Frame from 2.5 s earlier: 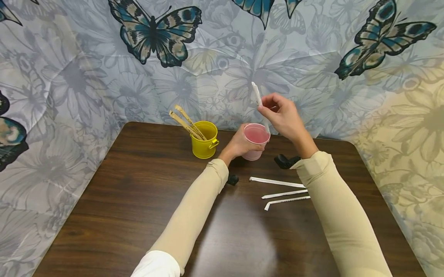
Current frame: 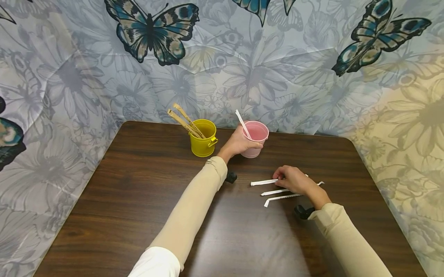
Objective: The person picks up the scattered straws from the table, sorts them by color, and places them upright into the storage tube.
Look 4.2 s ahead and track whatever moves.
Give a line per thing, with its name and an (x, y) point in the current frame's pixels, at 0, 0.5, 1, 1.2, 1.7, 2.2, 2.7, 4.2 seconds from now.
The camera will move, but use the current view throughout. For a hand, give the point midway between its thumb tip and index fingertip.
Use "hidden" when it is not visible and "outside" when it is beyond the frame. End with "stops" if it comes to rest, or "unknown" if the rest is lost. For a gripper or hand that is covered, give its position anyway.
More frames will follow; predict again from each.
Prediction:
white paper-wrapped straw: (279, 180) (278, 178) (276, 159) (278, 151) (269, 118) (257, 104) (250, 117) (247, 125)
right hand: (282, 182) (281, 178) (283, 161) (284, 153) (274, 117) (262, 104) (254, 114) (284, 184)

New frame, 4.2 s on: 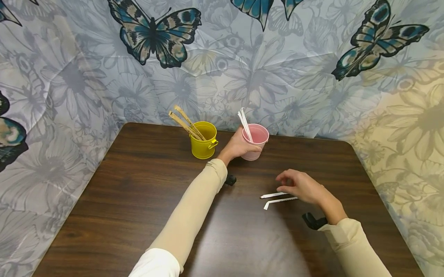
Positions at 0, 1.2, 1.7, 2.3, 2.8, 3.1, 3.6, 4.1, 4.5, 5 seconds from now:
white paper-wrapped straw: (287, 193) (286, 186) (285, 155) (267, 109) (251, 118) (243, 126) stops
right hand: (284, 186) (285, 187) (284, 154) (271, 106) (255, 111) (255, 116) (263, 138) (271, 179) (284, 196) (294, 205)

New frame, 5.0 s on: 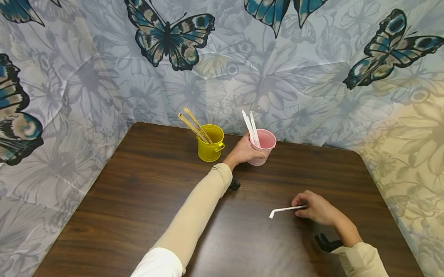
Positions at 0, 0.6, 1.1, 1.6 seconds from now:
white wrapped straw with bent tip: (296, 208) (296, 206) (294, 170) (292, 124)
right hand: (300, 213) (301, 208) (299, 171) (299, 126)

